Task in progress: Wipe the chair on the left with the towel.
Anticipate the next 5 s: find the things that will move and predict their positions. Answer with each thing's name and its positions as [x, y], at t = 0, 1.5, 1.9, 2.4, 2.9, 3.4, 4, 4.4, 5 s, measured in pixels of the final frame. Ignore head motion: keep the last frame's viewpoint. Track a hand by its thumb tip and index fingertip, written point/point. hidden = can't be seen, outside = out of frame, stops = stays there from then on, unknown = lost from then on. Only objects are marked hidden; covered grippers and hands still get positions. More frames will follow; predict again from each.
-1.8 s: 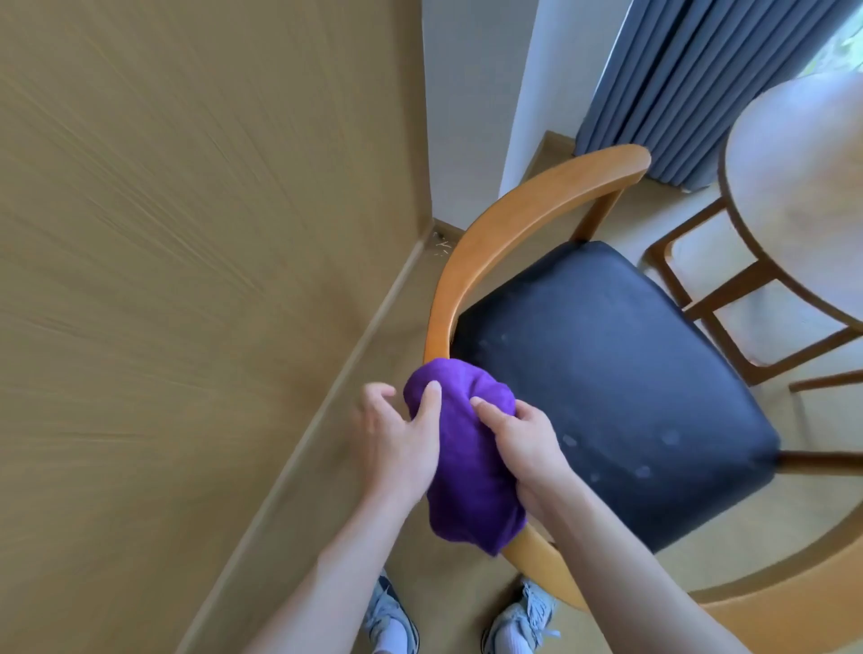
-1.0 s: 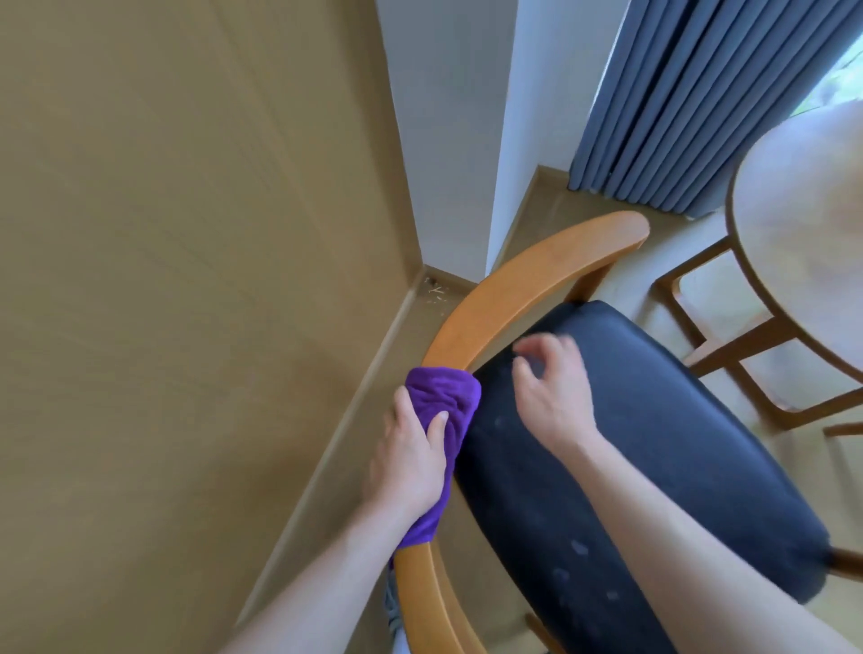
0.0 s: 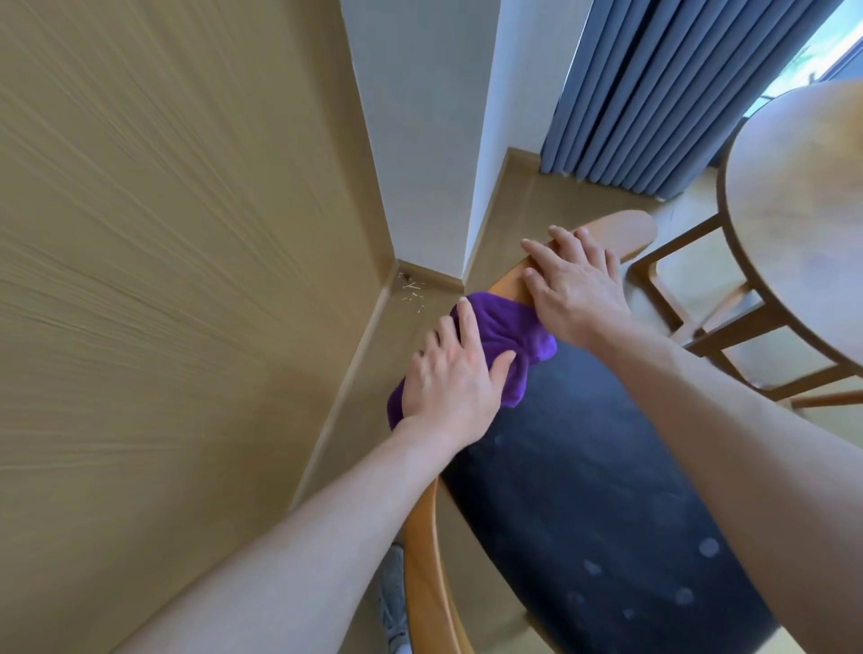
purple towel: [488, 348] [601, 271] [590, 273] [493, 342] [431, 529] outside outside outside outside
left hand: [507, 349]/[457, 301] [629, 253]/[592, 210] [619, 258]/[586, 207] [511, 347]/[472, 287] [416, 504]/[398, 453] outside outside [402, 604]/[409, 522] outside/[415, 603]
right hand: [532, 265]/[527, 240] [664, 176]/[620, 193] [632, 218]/[619, 208] [523, 313]/[517, 262] [448, 473]/[417, 435] outside/[459, 653] outside outside/[451, 642] outside

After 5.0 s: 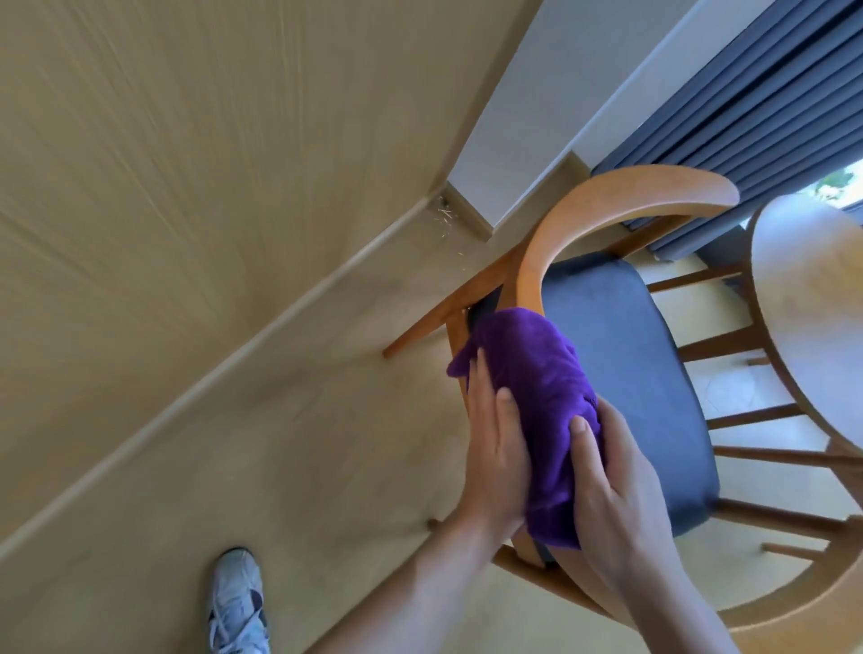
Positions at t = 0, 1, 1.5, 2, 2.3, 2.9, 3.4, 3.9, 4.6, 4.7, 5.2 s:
purple towel: [542, 411] [552, 474] [553, 481] [632, 591] [640, 606] [687, 630] [801, 636] [856, 588] [860, 571] [850, 581] [718, 645]
left hand: [509, 388]/[491, 350] [538, 498]/[511, 459] [546, 528]/[511, 484] [610, 609]/[588, 555] [651, 638]/[595, 568] outside/[636, 612] outside outside/[840, 625] outside/[823, 553] outside/[821, 573] outside/[670, 623]

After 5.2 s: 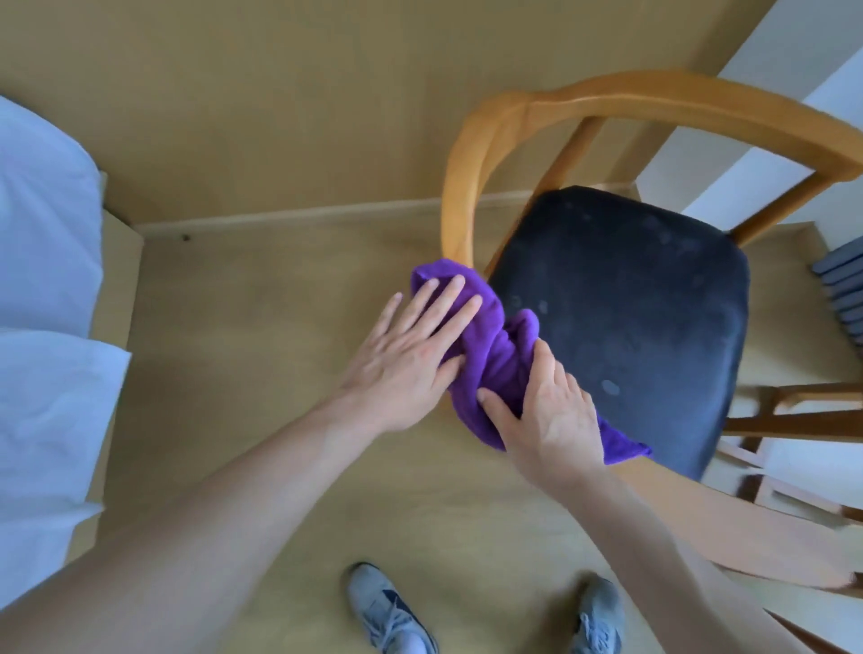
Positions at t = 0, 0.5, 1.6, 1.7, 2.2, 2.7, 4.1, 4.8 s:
purple towel: [502, 367] [471, 222] [583, 105] [611, 102] [726, 114] [645, 104] [493, 319] outside
left hand: [459, 354]/[472, 296] [450, 211]/[453, 155] [578, 78]/[598, 90] [606, 72]/[630, 65] [706, 92]/[722, 67] [603, 112]/[644, 68] [451, 296]/[512, 277] [666, 606]/[697, 638]
right hand: [482, 387]/[530, 343] [470, 247]/[483, 175] [589, 99]/[619, 66] [620, 106]/[651, 68] [752, 131]/[781, 99] [670, 130]/[673, 106] [530, 388]/[505, 351] outside

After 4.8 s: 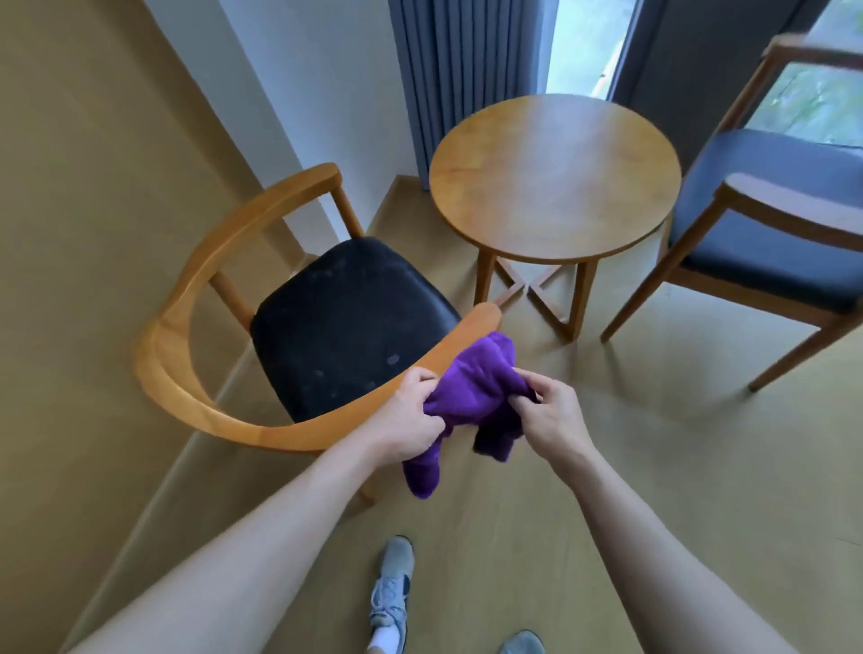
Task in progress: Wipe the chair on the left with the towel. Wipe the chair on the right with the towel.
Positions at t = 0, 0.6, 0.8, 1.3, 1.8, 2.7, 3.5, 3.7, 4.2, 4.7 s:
purple towel: [472, 402] [690, 307] [670, 261] [791, 186] [843, 200] [743, 195] outside outside [809, 217] outside
left hand: [430, 421]/[449, 414] [646, 288]/[707, 287] [649, 223]/[683, 238] [733, 156]/[749, 160] [788, 164]/[788, 159] [672, 164]/[683, 154] [798, 180]/[793, 177] [766, 159]/[755, 173] [733, 165]/[733, 192] [825, 175]/[800, 195]
right hand: [520, 405]/[491, 380] [741, 321]/[695, 233] [710, 274]/[705, 267] [836, 215]/outside outside [713, 180]/[722, 183] outside/[857, 219] outside/[854, 217] [801, 198]/[786, 205] outside

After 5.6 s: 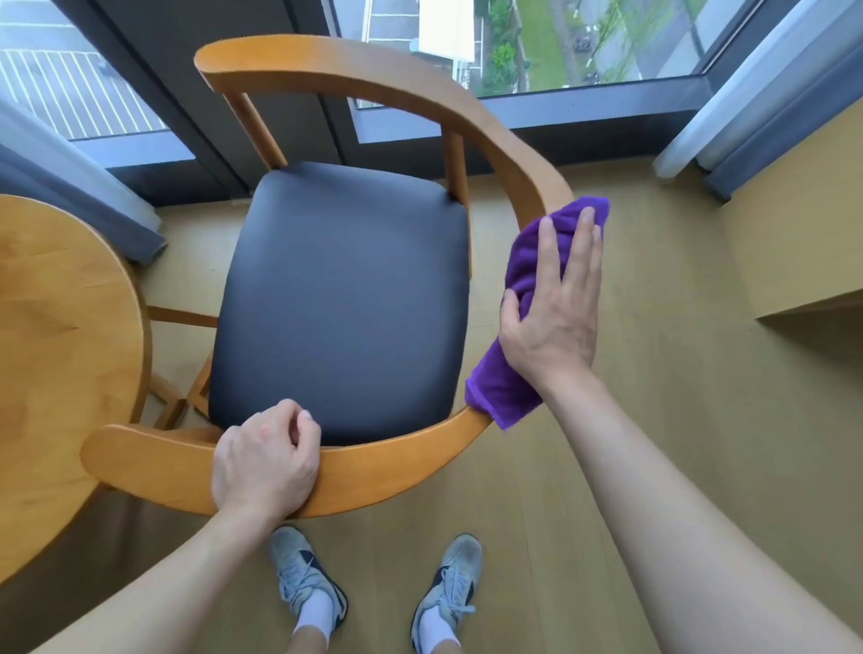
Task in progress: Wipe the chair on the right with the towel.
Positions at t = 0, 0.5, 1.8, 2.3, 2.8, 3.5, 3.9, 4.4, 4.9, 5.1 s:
purple towel: [529, 303] [518, 329] [521, 316] [526, 240] [526, 329] [533, 289] [532, 239] [525, 227] [532, 212] [541, 224]
left hand: [299, 412]/[300, 439] [308, 414]/[304, 449] [465, 379]/[455, 416] [460, 378]/[455, 417] [451, 380]/[450, 409] [457, 385]/[455, 413] [470, 380]/[461, 410] [456, 366]/[463, 402] [511, 259]/[523, 278] [508, 260]/[528, 275]
right hand: [518, 292]/[554, 222] [507, 325]/[587, 284] [508, 331]/[586, 276] [519, 200]/[544, 184] [506, 324]/[571, 295] [527, 246]/[561, 221] [526, 196]/[540, 183] [521, 186]/[528, 170] [537, 172]/[531, 169] [546, 205]/[542, 191]

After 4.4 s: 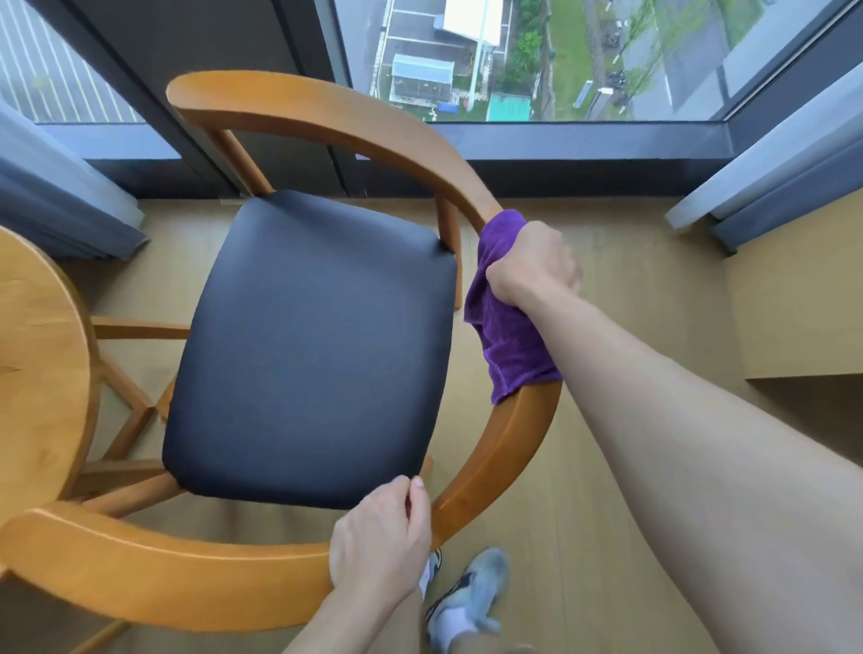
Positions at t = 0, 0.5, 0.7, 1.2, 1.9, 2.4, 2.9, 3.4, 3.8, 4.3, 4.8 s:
purple towel: [507, 313] [513, 309] [521, 326] [479, 251] [454, 209] [354, 153] [391, 163] [292, 137] [331, 138] [260, 135] [349, 150]
left hand: [412, 472]/[414, 515] [482, 365]/[495, 382] [478, 368]/[498, 388] [503, 364]/[510, 384] [496, 258]/[501, 268] [505, 250]/[503, 274] [448, 204]/[448, 212] [455, 162]/[451, 193] [397, 145]/[404, 171] [392, 131]/[398, 162] [322, 194]/[322, 186]
right hand: [508, 269]/[517, 253] [523, 270]/[518, 262] [527, 310]/[526, 287] [457, 207]/[473, 192] [432, 186]/[431, 149] [321, 139]/[323, 88] [352, 156]/[352, 106] [248, 125]/[231, 64] [292, 142]/[257, 65] [210, 122]/[171, 70] [305, 119]/[278, 78]

